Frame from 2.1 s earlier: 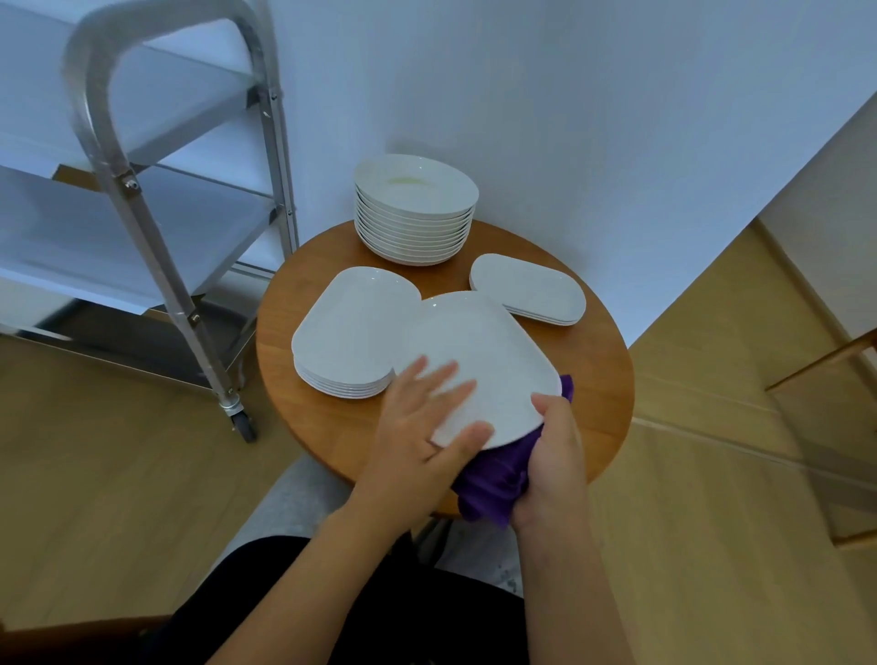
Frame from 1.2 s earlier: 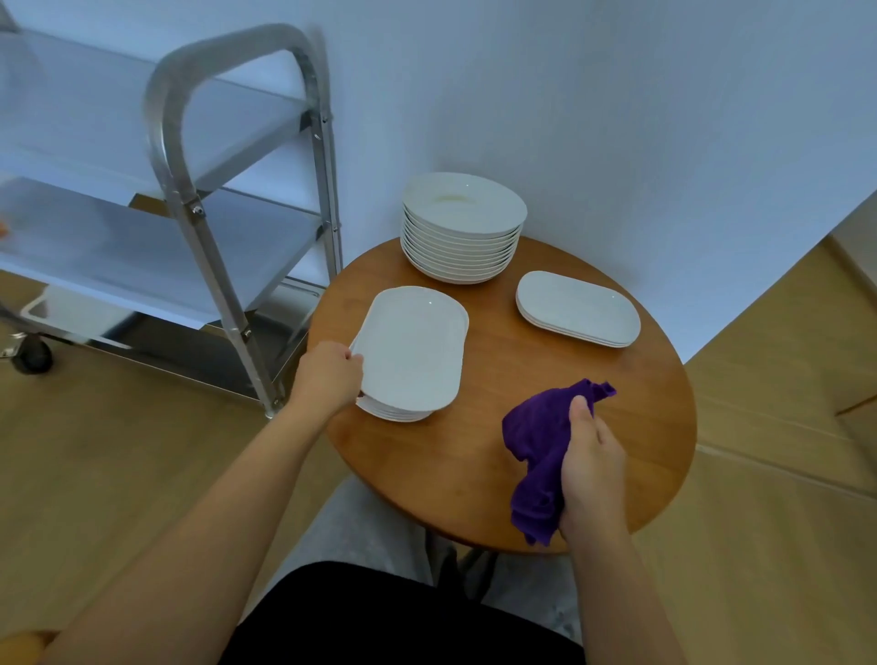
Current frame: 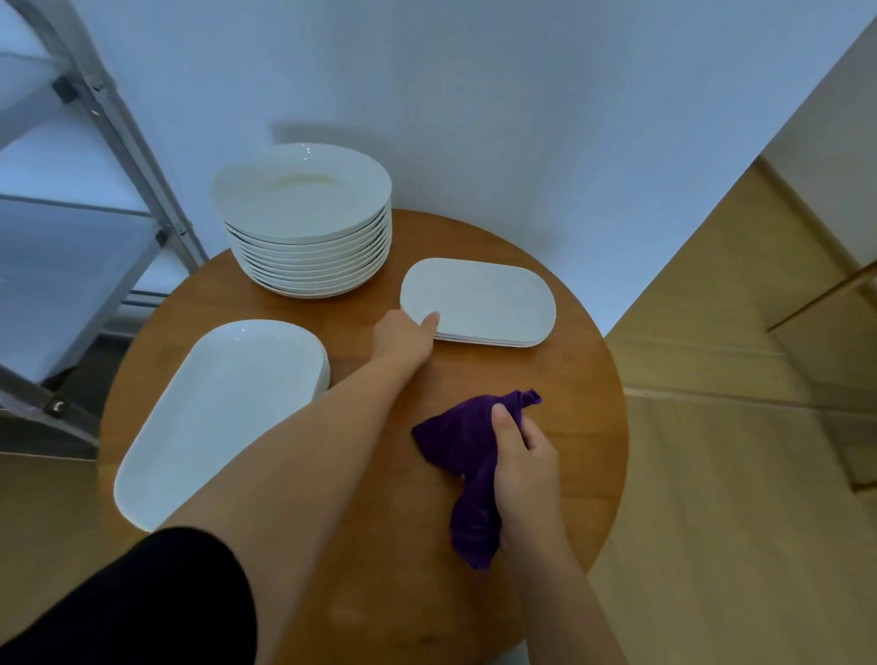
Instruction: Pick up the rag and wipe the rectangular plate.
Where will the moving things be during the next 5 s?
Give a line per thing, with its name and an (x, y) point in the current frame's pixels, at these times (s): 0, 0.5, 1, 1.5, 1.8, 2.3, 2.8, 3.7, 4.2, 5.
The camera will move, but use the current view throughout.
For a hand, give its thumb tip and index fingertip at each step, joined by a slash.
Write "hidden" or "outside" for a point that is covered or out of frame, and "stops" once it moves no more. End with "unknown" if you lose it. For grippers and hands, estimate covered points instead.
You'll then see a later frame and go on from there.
purple rag: (470, 459) (509, 471) (548, 601) outside (562, 659) (455, 533) (225, 645) (364, 602) outside (467, 641)
white rectangular plate: (478, 299) (466, 316) (479, 480) (392, 594) outside outside outside outside outside (241, 604)
left hand: (432, 311)/(409, 325) (403, 334)/(410, 340) (380, 509)/(373, 565) (262, 550)/(300, 522) (197, 569)/(278, 559) (183, 627)/(291, 558) (82, 602)/(220, 596) (160, 580)/(269, 586) outside (65, 566)/(91, 524)
right hand: (491, 404)/(471, 413) (551, 414)/(531, 420) (557, 521)/(557, 504) (531, 583)/(511, 596) (532, 597)/(523, 600) (393, 546)/(422, 467) outside outside/(323, 593) outside/(238, 573) (421, 613)/(433, 522)

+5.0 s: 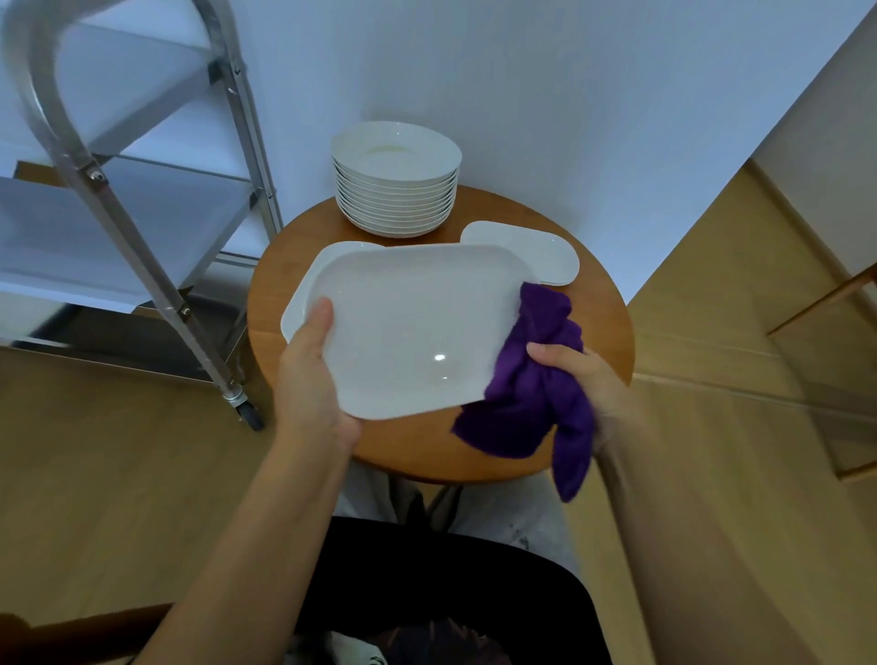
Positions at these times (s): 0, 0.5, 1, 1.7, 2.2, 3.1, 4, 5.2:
purple rag: (534, 391) (500, 411) (471, 432) (573, 442) (552, 368) (506, 340) (468, 450) (446, 386)
white rectangular plate: (422, 329) (470, 323) (441, 295) (454, 357) (459, 363) (437, 362) (454, 326) (349, 298)
left hand: (330, 300)/(330, 292) (409, 326)/(403, 316) (399, 305)/(407, 304) (381, 348)/(392, 318) (407, 308)/(424, 325) (345, 289)/(368, 298) (384, 352)/(382, 372) (374, 298)/(361, 285)
right hand: (515, 352)/(509, 340) (482, 367)/(500, 366) (452, 388)/(466, 380) (533, 398)/(531, 402) (546, 327)/(545, 307) (495, 361)/(495, 331) (478, 375)/(475, 353) (461, 330)/(470, 325)

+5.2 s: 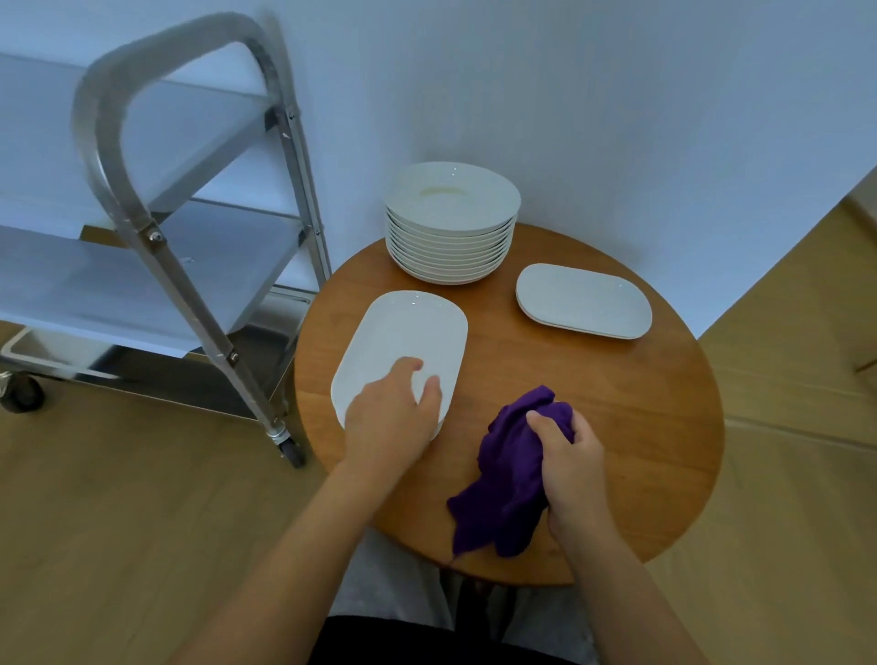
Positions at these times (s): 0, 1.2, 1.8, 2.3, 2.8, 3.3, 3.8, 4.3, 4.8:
purple rag: (510, 473) (576, 452) (572, 493) (584, 536) (676, 480) (583, 454) (527, 459) (600, 452) (552, 487)
white rectangular plate: (584, 300) (582, 310) (576, 379) (577, 429) (532, 450) (549, 485) (552, 413) (523, 464) (572, 540)
left hand: (430, 368)/(414, 350) (528, 337)/(532, 345) (525, 429)/(536, 444) (536, 467)/(531, 479) (429, 397)/(452, 398) (463, 405)/(492, 411) (438, 376)/(474, 399) (429, 376)/(440, 388) (456, 366)/(493, 395)
right hand: (526, 407)/(537, 400) (601, 395)/(617, 390) (600, 426)/(607, 427) (583, 475)/(589, 461) (724, 430)/(724, 420) (541, 402)/(582, 354) (457, 492)/(439, 436) (573, 471)/(562, 415) (458, 484)/(453, 414)

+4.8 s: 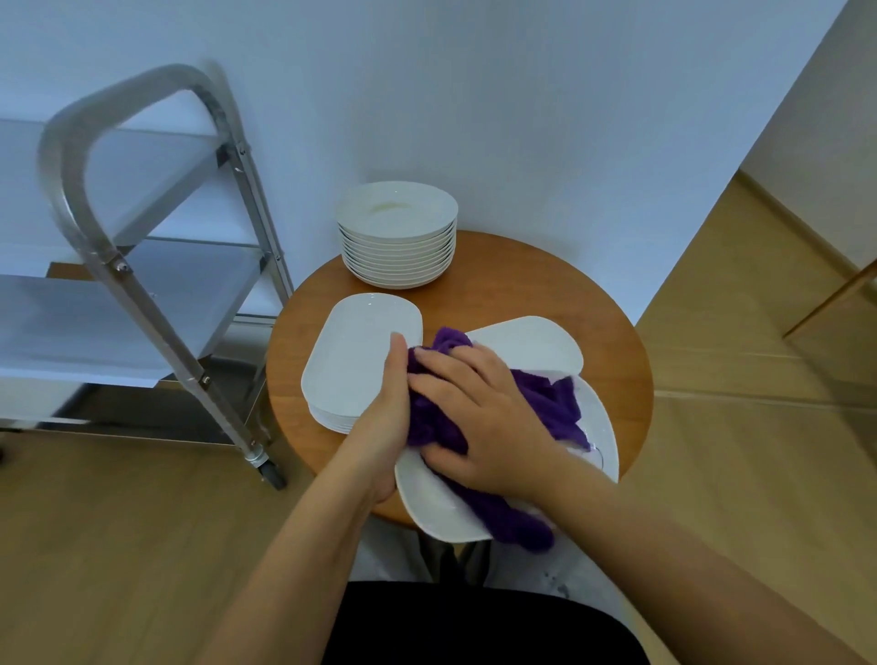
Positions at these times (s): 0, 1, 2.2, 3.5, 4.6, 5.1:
purple rag: (493, 425) (510, 433) (472, 448) (524, 326) (520, 442) (487, 367)
white rectangular plate: (504, 452) (463, 329) (444, 388) (490, 423) (453, 402) (470, 410)
left hand: (400, 330)/(439, 359) (367, 351)/(385, 346) (374, 354)/(406, 365) (446, 374)/(487, 396) (390, 355)/(424, 355) (422, 339)/(460, 350)
right hand: (417, 435)/(406, 377) (497, 374)/(519, 360) (466, 419)/(476, 377) (515, 287)/(531, 261) (502, 458)/(507, 412) (460, 384)/(460, 329)

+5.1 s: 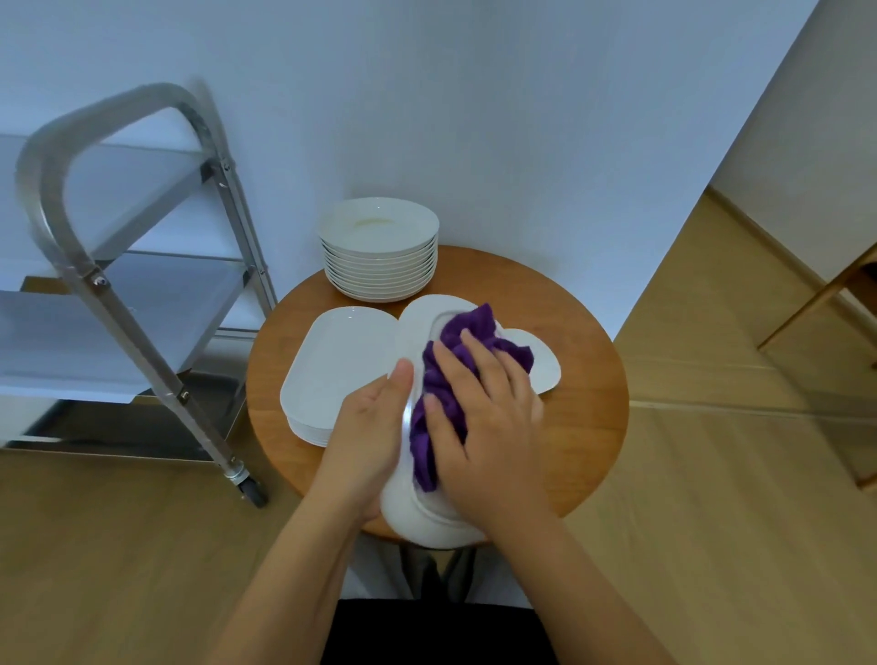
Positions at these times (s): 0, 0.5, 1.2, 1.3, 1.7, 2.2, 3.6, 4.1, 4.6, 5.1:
purple rag: (459, 377) (484, 435) (444, 498) (442, 490) (442, 481) (449, 476) (564, 473) (567, 503) (545, 429) (512, 434)
white rectangular plate: (445, 421) (417, 397) (450, 360) (456, 356) (381, 356) (336, 369) stops
white rectangular plate: (534, 361) (534, 361) (534, 361) (534, 361) (534, 361) (534, 361) (510, 357) (503, 421) (472, 466) (439, 473)
left hand: (396, 351)/(432, 362) (357, 339)/(383, 345) (433, 376)/(416, 349) (403, 397)/(372, 375) (324, 390)/(335, 394) (283, 391)/(289, 416) (463, 413)/(457, 381) (423, 409)/(446, 403) (393, 414)/(423, 428) (375, 404)/(417, 405)
right hand: (432, 394)/(434, 341) (477, 437)/(476, 401) (467, 405)/(471, 380) (472, 400)/(480, 376) (443, 402)/(440, 409) (450, 410)/(458, 411) (579, 425)/(578, 422) (556, 442)/(565, 436) (524, 438)/(556, 370) (413, 418)/(431, 360)

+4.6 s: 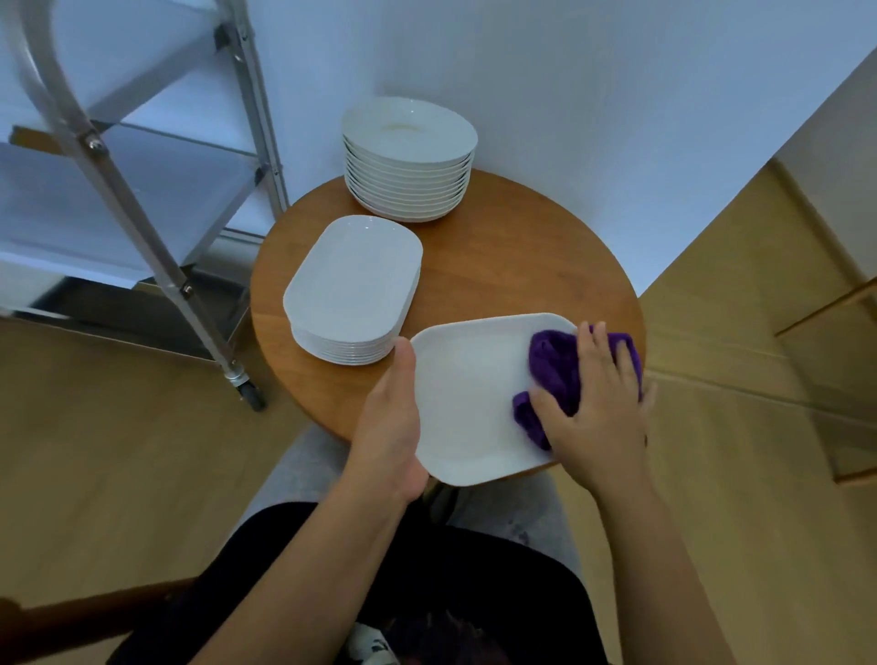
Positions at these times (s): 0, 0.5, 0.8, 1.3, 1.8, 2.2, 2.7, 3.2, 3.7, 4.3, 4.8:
purple rag: (562, 377) (530, 375) (478, 380) (441, 378) (509, 398) (481, 378) (510, 402) (503, 426) (476, 317) (461, 397) (517, 452)
white rectangular plate: (500, 398) (477, 393) (473, 377) (449, 353) (437, 379) (425, 313) (438, 338) (454, 353) (476, 368) (487, 328) (480, 343)
left hand: (405, 336)/(435, 355) (389, 322)/(433, 330) (376, 319)/(426, 329) (363, 313)/(421, 328) (347, 298)/(379, 316) (424, 312)/(419, 315) (403, 300)/(406, 299) (408, 350)/(422, 333) (415, 346)/(456, 355) (444, 288)/(465, 317) (490, 357)/(495, 335)
right hand: (538, 382)/(586, 318) (427, 343)/(454, 285) (377, 397)/(392, 294) (376, 387)/(372, 332) (491, 473)/(462, 398) (481, 389)/(475, 375) (490, 418)/(490, 402) (497, 458)/(475, 408) (440, 320)/(455, 269) (447, 415)/(451, 369) (515, 390)/(528, 348)

